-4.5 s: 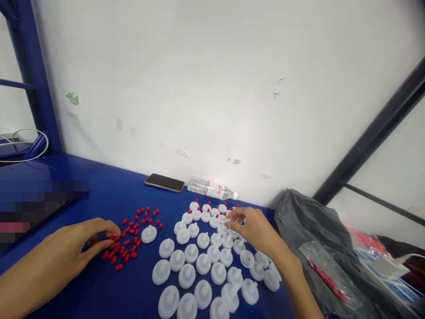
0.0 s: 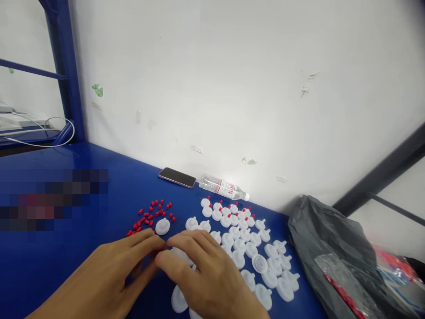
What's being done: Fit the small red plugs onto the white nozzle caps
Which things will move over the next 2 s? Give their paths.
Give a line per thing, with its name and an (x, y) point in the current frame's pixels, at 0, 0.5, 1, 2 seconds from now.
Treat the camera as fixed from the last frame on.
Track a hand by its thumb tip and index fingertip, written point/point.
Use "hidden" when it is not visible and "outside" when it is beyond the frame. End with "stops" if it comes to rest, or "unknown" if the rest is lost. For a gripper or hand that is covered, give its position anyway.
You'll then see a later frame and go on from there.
white nozzle cap: (181, 258) (174, 256) (243, 204) hidden
left hand: (164, 257)/(166, 251) (163, 257)/(167, 259) (129, 213)/(122, 226) (133, 222)/(138, 230)
right hand: (178, 253)/(159, 258) (166, 262)/(163, 232) (240, 206)/(238, 200) (259, 203)/(254, 208)

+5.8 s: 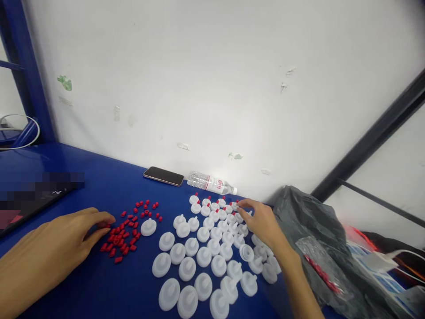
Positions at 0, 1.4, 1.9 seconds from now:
white nozzle cap: hidden (160, 265) (264, 195)
right hand: (240, 209)/(237, 208) (149, 272)/(154, 251) (252, 192)/(254, 188)

